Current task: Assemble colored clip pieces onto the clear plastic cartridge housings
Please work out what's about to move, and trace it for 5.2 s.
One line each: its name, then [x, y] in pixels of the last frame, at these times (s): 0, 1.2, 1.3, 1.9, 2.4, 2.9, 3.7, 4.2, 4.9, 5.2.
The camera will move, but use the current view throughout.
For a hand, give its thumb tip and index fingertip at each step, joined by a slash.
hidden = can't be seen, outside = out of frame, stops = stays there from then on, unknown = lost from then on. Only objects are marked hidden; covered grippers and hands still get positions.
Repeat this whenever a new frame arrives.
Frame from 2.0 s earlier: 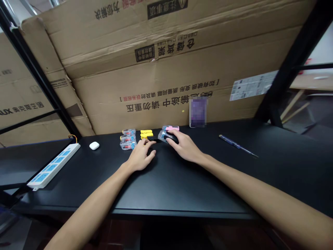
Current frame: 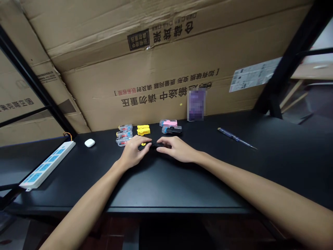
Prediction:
black clip piece: [159, 146] [158, 147] [158, 147] [157, 147] [157, 142] [158, 140] [155, 138] [155, 140] [159, 140] [160, 140]
left hand: [150, 143]/[151, 141] [152, 147]/[155, 144] [152, 147]/[155, 144] [152, 146]/[154, 145] [140, 143]/[142, 142] [142, 147]/[143, 150] [150, 142]/[145, 137] [150, 144]/[146, 135] [133, 140]/[134, 136] [129, 138]/[131, 138]
right hand: [157, 148]/[157, 147] [158, 147]/[156, 149] [157, 148]/[156, 149] [157, 147]/[157, 150] [158, 142]/[159, 146] [157, 140]/[161, 136] [155, 143]/[156, 137] [155, 147]/[156, 140] [156, 143]/[156, 140] [157, 142]/[158, 141]

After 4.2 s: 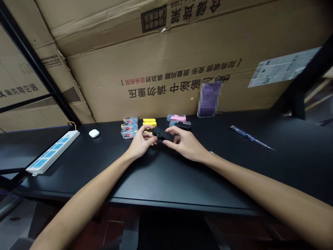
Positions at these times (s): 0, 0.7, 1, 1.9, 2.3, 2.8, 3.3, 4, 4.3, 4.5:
black clip piece: [163, 135] [167, 134] [169, 135] [165, 142] [165, 142] [168, 142] [167, 146] [166, 149] stops
clear plastic housing: [128, 134] [128, 134] [133, 133] [144, 138] [154, 143] [154, 146] [159, 146] [164, 152] stops
left hand: [158, 138]/[154, 129] [139, 133]/[141, 129] [135, 130]/[136, 131] unknown
right hand: [163, 142]/[164, 134] [164, 138]/[164, 135] [165, 136]/[167, 135] [163, 145]/[160, 141] [163, 144]/[161, 140] [162, 143]/[163, 147] [162, 141]/[168, 149] [160, 148]/[158, 151] stops

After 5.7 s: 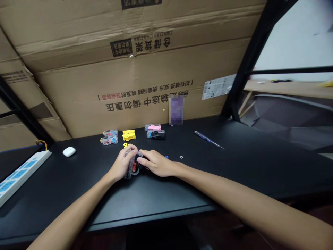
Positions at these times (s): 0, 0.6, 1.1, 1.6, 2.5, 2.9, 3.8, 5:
black clip piece: [141, 158] [153, 137] [153, 143] hidden hidden [154, 142] stops
clear plastic housing: [133, 166] [148, 132] [146, 142] hidden hidden [146, 141] stops
yellow clip piece: [129, 137] [129, 137] [129, 137] [127, 137] [141, 148] [141, 144] [143, 155] [140, 144]
small yellow disc: hidden [126, 147] [126, 147] [126, 149] [125, 151] [124, 151] [133, 154] hidden
left hand: [139, 149]/[137, 153] [145, 158]/[142, 162] [118, 137]/[117, 147] [126, 144]/[124, 148] [126, 152]/[129, 150] [126, 152]/[128, 151] [138, 154]/[139, 154] [130, 146]/[132, 150]
right hand: [137, 159]/[139, 163] [153, 130]/[149, 130] [150, 147]/[147, 142] [133, 137]/[130, 136] [144, 151]/[141, 145] [142, 150]/[143, 144] [139, 156]/[137, 155] [140, 148]/[140, 143]

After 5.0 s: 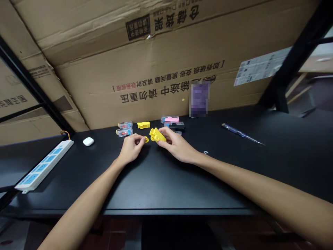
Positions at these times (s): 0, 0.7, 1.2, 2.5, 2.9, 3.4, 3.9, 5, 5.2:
clear plastic housing: [124, 132] [124, 132] [124, 132] [135, 138] [142, 146] [145, 152] [148, 151] stops
yellow clip piece: [158, 136] [155, 138] [156, 137] [153, 144] [156, 148] [158, 150] [156, 152] [158, 146] [158, 146]
left hand: [145, 138]/[147, 142] [153, 141]/[152, 140] [154, 141]/[152, 139] [126, 125]/[135, 128] [146, 132]/[142, 136] [152, 138]/[152, 141] [153, 138]/[152, 142] [152, 148]/[153, 137] [151, 149]/[152, 138]
right hand: [157, 140]/[156, 135] [155, 145]/[151, 136] [155, 146]/[152, 137] [151, 151]/[153, 150] [153, 153]/[156, 152] [154, 156]/[157, 155] [153, 155]/[156, 157] [155, 145]/[158, 151] [155, 144]/[156, 150]

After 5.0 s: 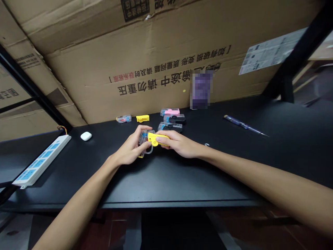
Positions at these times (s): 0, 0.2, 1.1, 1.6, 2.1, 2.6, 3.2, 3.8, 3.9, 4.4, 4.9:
clear plastic housing: [146, 142] [146, 143] [149, 130] [165, 113] [164, 120] stops
yellow clip piece: [158, 140] [158, 139] [158, 130] [174, 113] [170, 120] [175, 121] stops
yellow clip piece: [143, 118] [143, 118] [143, 118] [143, 118] [143, 118] [138, 113] [155, 135] [159, 136] [160, 136] [159, 135] [161, 131]
small yellow disc: [137, 135] [137, 135] [137, 135] [137, 135] [137, 135] [137, 135] [137, 135] [137, 135] [137, 135] [141, 141] [146, 138]
small yellow disc: [144, 131] [144, 131] [144, 131] [144, 131] [144, 136] [143, 138] [139, 130] hidden hidden hidden hidden
left hand: [152, 142]/[152, 131] [151, 143]/[152, 131] [147, 128]/[146, 119] [142, 134]/[144, 125] [144, 138]/[148, 137] [145, 140]/[147, 139] [141, 129]/[141, 128] [152, 139]/[155, 137] [153, 140]/[155, 137] [140, 136]/[140, 134] [140, 139]/[142, 140]
right hand: [155, 138]/[157, 145] [155, 137]/[156, 144] [155, 128]/[154, 132] [171, 116]/[169, 110] [161, 122]/[160, 115] [142, 116]/[143, 113] [149, 145]/[150, 134] [154, 137]/[156, 136] [152, 135]/[156, 136] [152, 134]/[158, 136] [156, 130]/[158, 130]

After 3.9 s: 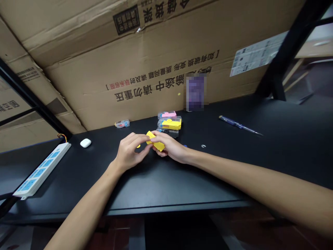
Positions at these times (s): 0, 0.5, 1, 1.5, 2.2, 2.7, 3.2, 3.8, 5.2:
clear plastic housing: [122, 124] [122, 124] [122, 124] [122, 124] [122, 124] [122, 124] [122, 124] [127, 127] [141, 147]
yellow clip piece: [156, 141] [155, 139] [157, 135] [155, 139] [155, 140] [155, 139] [153, 141] [149, 150] [152, 147]
small yellow disc: [138, 147] [138, 146] [143, 143] [149, 140] [149, 141] [148, 141] hidden hidden hidden
left hand: [150, 144]/[152, 142] [137, 141]/[138, 139] [138, 144]/[141, 144] [149, 140]/[149, 132] [150, 141]/[147, 132] [149, 142]/[150, 133] [153, 145]/[148, 138] [128, 131]/[128, 125] [145, 136]/[145, 140]
right hand: [149, 139]/[153, 140] [149, 139]/[155, 140] [152, 134]/[154, 134] [150, 137]/[152, 136] [151, 134]/[152, 139] [150, 135]/[151, 137] [146, 141]/[145, 138] [141, 154]/[143, 153] [146, 143]/[148, 149]

